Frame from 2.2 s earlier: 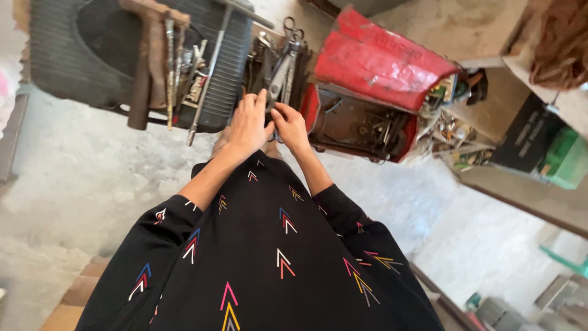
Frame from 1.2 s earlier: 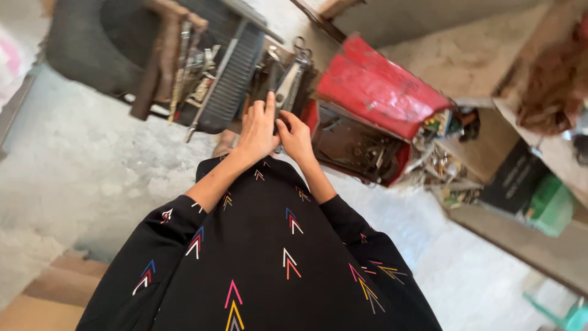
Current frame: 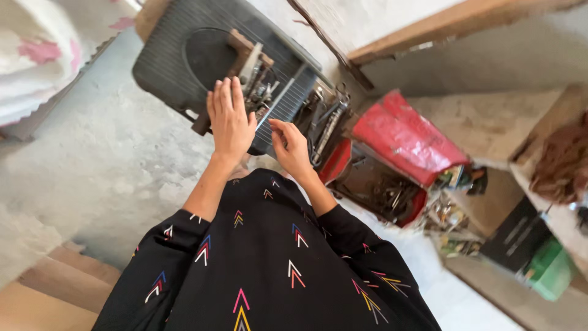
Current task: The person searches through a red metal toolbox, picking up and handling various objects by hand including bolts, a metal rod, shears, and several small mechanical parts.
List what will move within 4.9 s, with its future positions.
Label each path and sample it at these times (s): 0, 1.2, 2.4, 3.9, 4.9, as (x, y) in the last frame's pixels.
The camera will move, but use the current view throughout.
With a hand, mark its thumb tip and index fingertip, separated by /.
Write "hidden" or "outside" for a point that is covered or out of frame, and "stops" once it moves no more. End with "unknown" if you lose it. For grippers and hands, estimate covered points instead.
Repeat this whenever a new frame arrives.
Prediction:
metal shears: (244, 77) (264, 85) stops
long dark metal bar: hidden hidden (380, 161) (334, 135) (325, 134)
curved teal wire: hidden hidden (368, 148) (374, 162) (374, 162)
left hand: (251, 112)/(233, 78) (354, 152)/(350, 151) (365, 161)/(362, 156) (345, 130)/(340, 128) (336, 118)/(328, 104)
right hand: (274, 133)/(272, 120) (355, 184)/(357, 179) (396, 165)/(394, 160) (345, 160)/(347, 156) (326, 148)/(335, 138)

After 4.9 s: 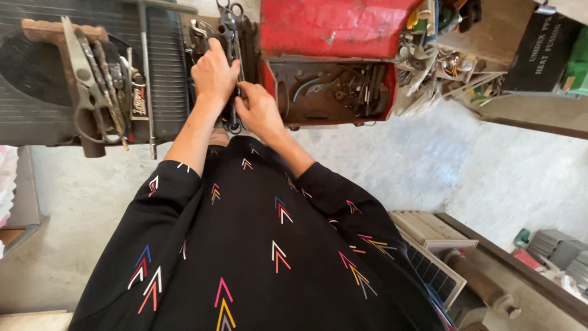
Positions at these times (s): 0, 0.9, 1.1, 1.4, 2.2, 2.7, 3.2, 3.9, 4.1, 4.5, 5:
grey plier half: hidden hidden hidden (358, 80) (343, 79) (282, 65) (189, 67) (157, 63) (151, 63) (158, 57) (88, 62)
thin curved metal piece: hidden hidden hidden hidden (316, 70) (278, 75) (210, 74) (108, 73) (110, 71) (93, 78) (57, 73)
left hand: (238, 60)/(216, 50) (265, 72)/(258, 65) (291, 78)/(286, 74) (337, 99)/(332, 89) (323, 74)/(318, 76) (284, 77)/(281, 72) (177, 77)/(170, 71) (113, 81)/(100, 72) (113, 76)/(99, 66) (90, 78)/(77, 69) (63, 81)/(43, 72)
right hand: (238, 100)/(242, 83) (308, 92)/(310, 87) (320, 93)/(324, 84) (357, 83)/(366, 81) (351, 85)/(340, 79) (292, 77)/(286, 65) (195, 87)/(189, 68) (159, 67)/(152, 51) (148, 71)/(143, 51) (150, 66)/(151, 48) (88, 65)/(75, 44)

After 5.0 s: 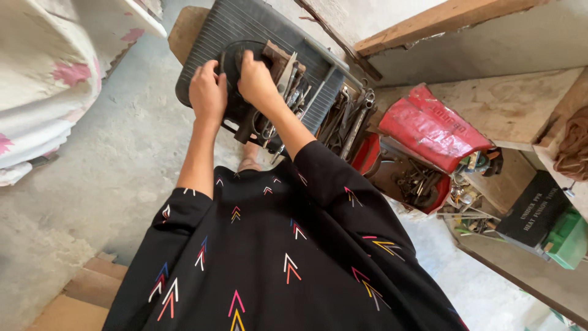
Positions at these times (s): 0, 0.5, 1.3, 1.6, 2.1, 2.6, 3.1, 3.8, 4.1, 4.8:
grey plier half: (241, 66) (216, 68) stops
thin curved metal piece: (221, 66) (208, 73) stops
dark steel plier half: hidden hidden (404, 179) (399, 186) (374, 167) (260, 125) (226, 71) hidden hidden hidden
left hand: (224, 76)/(215, 62) (285, 93)/(285, 80) (398, 210)/(398, 202) (406, 211)/(407, 204) (396, 197)/(391, 189) (278, 138)/(268, 133) (238, 89)/(226, 86) (360, 180)/(364, 174) (352, 159)/(354, 157) (385, 175)/(389, 165)
right hand: (244, 71)/(247, 53) (347, 141)/(347, 136) (404, 193)/(411, 193) (411, 205)/(415, 200) (379, 194)/(383, 190) (307, 162)/(304, 156) (312, 148)/(309, 143) (384, 186)/(390, 181) (375, 178)/(380, 176) (387, 178)/(384, 169)

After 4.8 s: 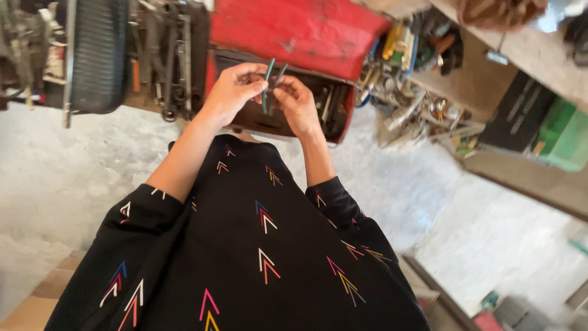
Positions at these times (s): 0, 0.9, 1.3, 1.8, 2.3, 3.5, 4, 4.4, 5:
curved teal wire: (266, 85) (71, 41) outside (61, 17) (52, 36) stops
short teal wire piece: (279, 76) (64, 35) (94, 11) (126, 5) hidden hidden hidden hidden (47, 29)
shiny silver rod: (327, 103) (327, 103) (327, 103) (327, 103) (327, 103) (332, 98) (320, 92) (315, 98) (308, 107)
left hand: (265, 84)/(270, 72) (77, 37)/(74, 31) (91, 17)/(76, 8) (133, 15)/(123, 8) (153, 36)/(148, 34) (291, 125)/(286, 115) (286, 111)/(280, 108) (187, 64)/(180, 60) (226, 112)/(224, 107)
right hand: (277, 91)/(274, 81) (101, 57)/(105, 45) (133, 34)/(145, 25) (154, 33)/(154, 28) (189, 79)/(186, 68) (314, 106)/(328, 93) (324, 94)/(328, 90) (322, 96)/(327, 97) (298, 111)/(327, 105)

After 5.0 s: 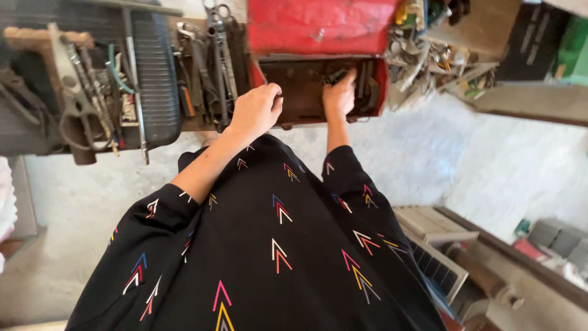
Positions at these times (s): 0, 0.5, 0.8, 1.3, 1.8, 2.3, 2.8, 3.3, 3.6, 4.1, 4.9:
shiny silver rod: (336, 77) (359, 84) (352, 92) (309, 92) (238, 92) (212, 74) (212, 66) (210, 64) (207, 67) (200, 73) (200, 73)
short dark metal rod: (340, 75) (365, 83) (356, 90) (324, 99) (286, 93) (243, 76) (248, 70) (236, 56) hidden hidden hidden
left hand: (281, 99)/(277, 94) (334, 98)/(329, 94) (353, 91)/(352, 80) (311, 90)/(312, 83) (238, 89)/(233, 80) (215, 77)/(209, 72) (216, 72)/(206, 66) (213, 70)/(200, 63) (214, 68)/(205, 57) (292, 95)/(290, 87) (321, 104)/(316, 96)
right hand: (328, 84)/(356, 70) (357, 91)/(358, 78) (352, 102)/(350, 82) (323, 104)/(313, 80) (291, 95)/(277, 78) (246, 76)/(241, 60) (246, 70)/(245, 54) (236, 68)/(231, 44) (236, 71)/(229, 48) (336, 91)/(350, 73) (340, 88)/(344, 73)

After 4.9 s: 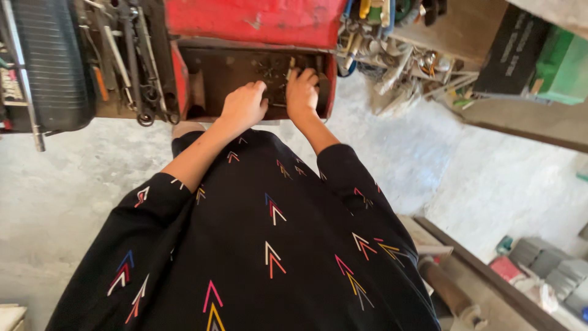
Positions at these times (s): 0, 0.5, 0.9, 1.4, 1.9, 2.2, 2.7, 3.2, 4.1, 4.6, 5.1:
flat dark metal plate: hidden (301, 79) (240, 72) outside outside outside outside stops
rusty bent metal bar: (323, 77) (323, 77) (323, 77) (323, 77) (323, 77) (323, 77) (323, 77) (323, 77) (294, 62) (242, 64) (161, 20)
left hand: (265, 101)/(261, 92) (270, 95)/(266, 86) (240, 83)/(237, 69) (58, 68)/(29, 53) outside outside outside (162, 97)/(159, 74) (234, 105)/(228, 96) (205, 92)/(193, 70) (111, 71)/(104, 57)
right hand: (297, 86)/(301, 71) (303, 100)/(303, 85) (254, 107)/(254, 84) (86, 104)/(62, 32) (0, 78)/outside (31, 68)/(18, 54) (64, 71)/(51, 58) (214, 81)/(208, 70) (273, 65)/(284, 60) (234, 69)/(242, 52) (158, 34)/(165, 21)

